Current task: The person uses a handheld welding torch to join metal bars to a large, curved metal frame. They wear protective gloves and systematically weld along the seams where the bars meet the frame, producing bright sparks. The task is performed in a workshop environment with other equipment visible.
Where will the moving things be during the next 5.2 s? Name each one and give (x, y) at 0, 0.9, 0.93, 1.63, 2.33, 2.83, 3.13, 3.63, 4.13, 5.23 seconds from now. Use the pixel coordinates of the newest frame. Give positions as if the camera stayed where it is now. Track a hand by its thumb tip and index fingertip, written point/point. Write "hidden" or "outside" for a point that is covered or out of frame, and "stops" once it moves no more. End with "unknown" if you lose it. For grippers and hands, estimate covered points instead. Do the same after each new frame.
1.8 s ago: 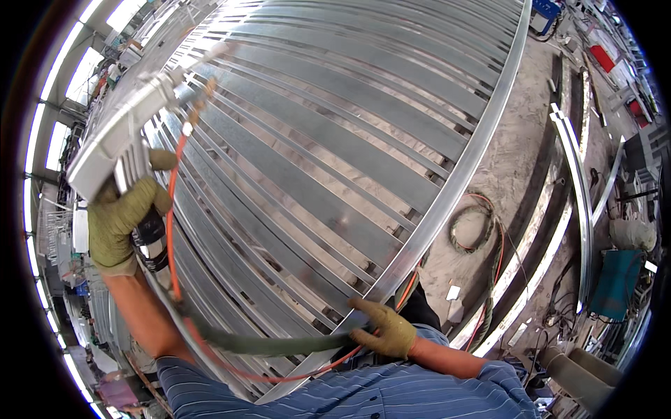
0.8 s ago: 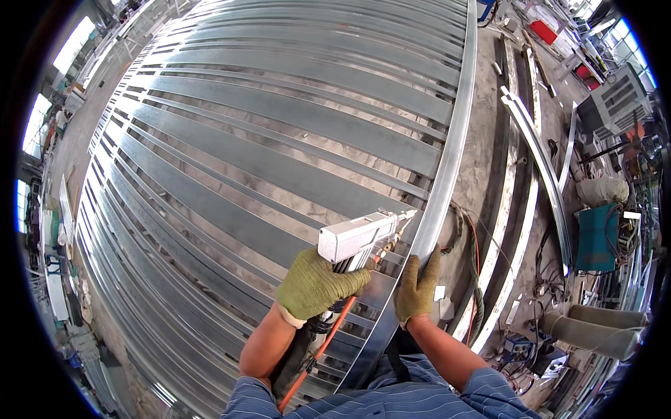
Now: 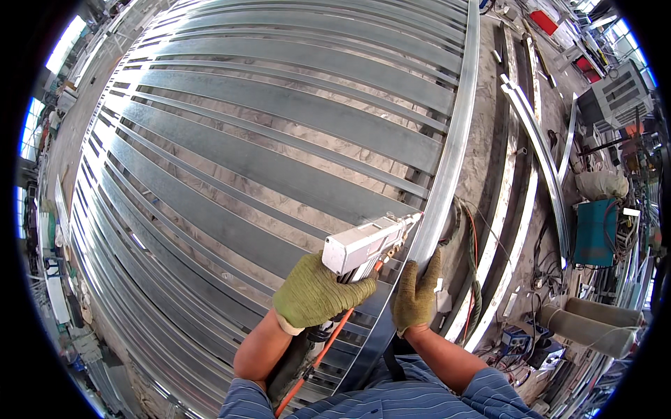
silver handheld welding torch with cables: (365, 244) (363, 245) (363, 245) (363, 249) (362, 254) (362, 257) (361, 260) (359, 265) (356, 270) (352, 281)
left hand: (377, 286)/(368, 258) (377, 285)/(369, 254) (377, 285)/(369, 254) (374, 288)/(369, 259) (374, 289)/(367, 266) (371, 292)/(368, 268) (373, 294)/(368, 267) (369, 300)/(362, 268) (367, 308)/(360, 275) (365, 317)/(355, 280)

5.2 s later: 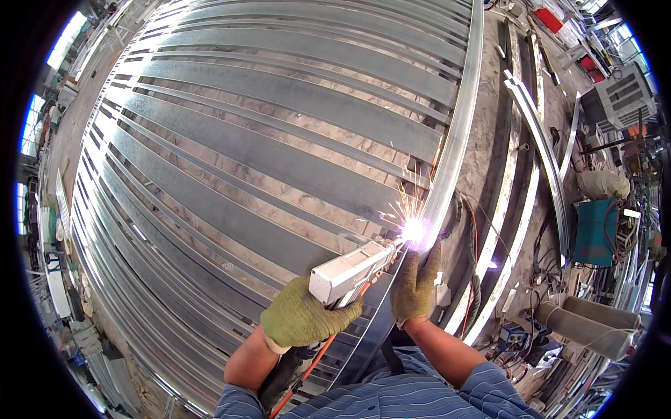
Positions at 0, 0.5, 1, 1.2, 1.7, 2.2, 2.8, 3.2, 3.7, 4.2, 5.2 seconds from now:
silver handheld welding torch with cables: (352, 271) (351, 277) (349, 282) (352, 279) (352, 277) (333, 289) (338, 291) (339, 292) (341, 294) (340, 298) (319, 323)
left hand: (364, 308)/(355, 270) (362, 313)/(354, 283) (360, 323)/(355, 294) (362, 316)/(355, 287) (362, 315)/(354, 285) (349, 335)/(342, 300) (351, 331)/(345, 294) (350, 330)/(343, 293) (352, 332)/(345, 296) (350, 334)/(343, 300) (331, 361)/(326, 332)

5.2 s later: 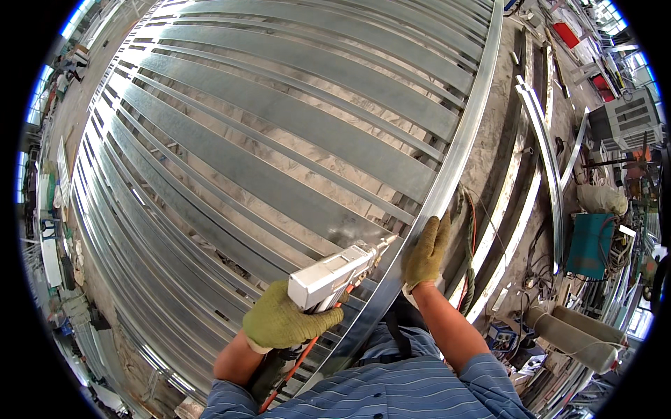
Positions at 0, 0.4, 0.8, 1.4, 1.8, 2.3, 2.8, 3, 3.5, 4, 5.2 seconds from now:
silver handheld welding torch with cables: (332, 275) (339, 274) (340, 273) (341, 274) (340, 276) (339, 281) (337, 286) (338, 288) (337, 292) (335, 297) (331, 306)
left hand: (342, 316)/(338, 287) (347, 312)/(346, 288) (350, 311)/(342, 280) (349, 310)/(340, 277) (347, 314)/(340, 281) (346, 316)/(342, 289) (344, 318)/(339, 295) (345, 320)/(341, 294) (341, 324)/(337, 299) (341, 328)/(337, 301) (337, 336)/(334, 308)

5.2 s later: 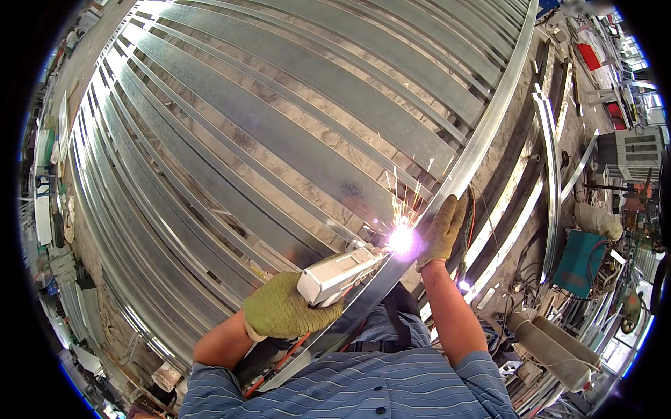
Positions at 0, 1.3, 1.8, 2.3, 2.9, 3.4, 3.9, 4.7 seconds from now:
silver handheld welding torch with cables: (340, 275) (297, 294) (296, 306) (294, 302) (302, 285) (317, 277) stops
left hand: (344, 309)/(341, 279) (318, 340)/(306, 294) (306, 347)/(300, 303) (302, 342)/(303, 308) (307, 327)/(311, 292) (319, 317)/(322, 280) (320, 317)/(322, 281) (320, 322)/(322, 285)
right hand: (452, 200)/(460, 189) (450, 197)/(457, 187) (452, 187)/(458, 181) stops

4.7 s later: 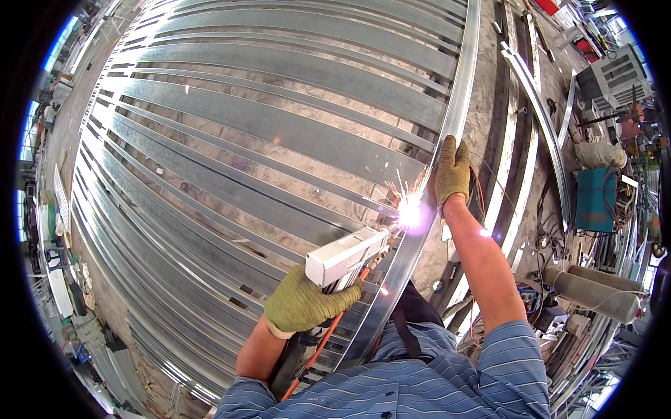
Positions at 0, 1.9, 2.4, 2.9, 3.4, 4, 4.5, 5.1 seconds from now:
silver handheld welding torch with cables: (348, 255) (338, 281) (338, 281) (338, 287) (337, 292) (338, 296) (338, 301) (338, 306)
left hand: (361, 296)/(353, 259) (350, 320)/(345, 287) (346, 319)/(340, 281) (347, 324)/(342, 289) (348, 325)/(343, 301) (348, 329)/(343, 296) (348, 334)/(345, 303) (347, 338)/(340, 306)

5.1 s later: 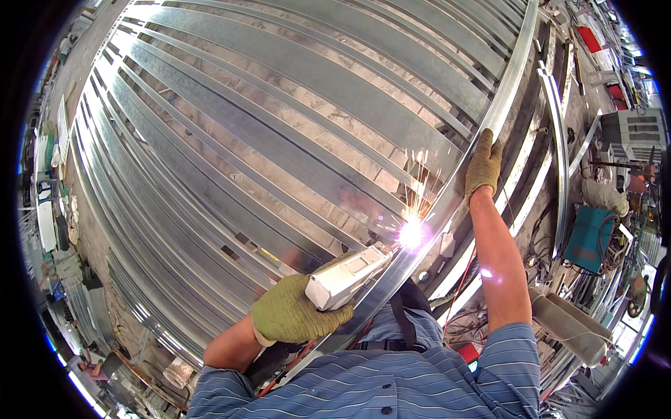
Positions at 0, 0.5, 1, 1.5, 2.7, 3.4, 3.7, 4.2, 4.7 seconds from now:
silver handheld welding torch with cables: (348, 275) (345, 280) (343, 285) (341, 289) (339, 293) (341, 293) (340, 311) (187, 404) hidden
left hand: (353, 312)/(349, 276) (349, 317)/(345, 284) (348, 321)/(345, 283) (344, 324)/(344, 288) (345, 328)/(342, 291) (343, 327)/(339, 295) (342, 350)/(338, 300) outside/(197, 398) unknown
right hand: (490, 131)/(491, 139) (490, 129)/(492, 138) (488, 129)/(493, 137) (488, 129)/(486, 136) (487, 127)/(485, 136) (489, 130)/(490, 137) (489, 129)/(488, 135) (481, 112)/(480, 122) (359, 369)/(320, 353)

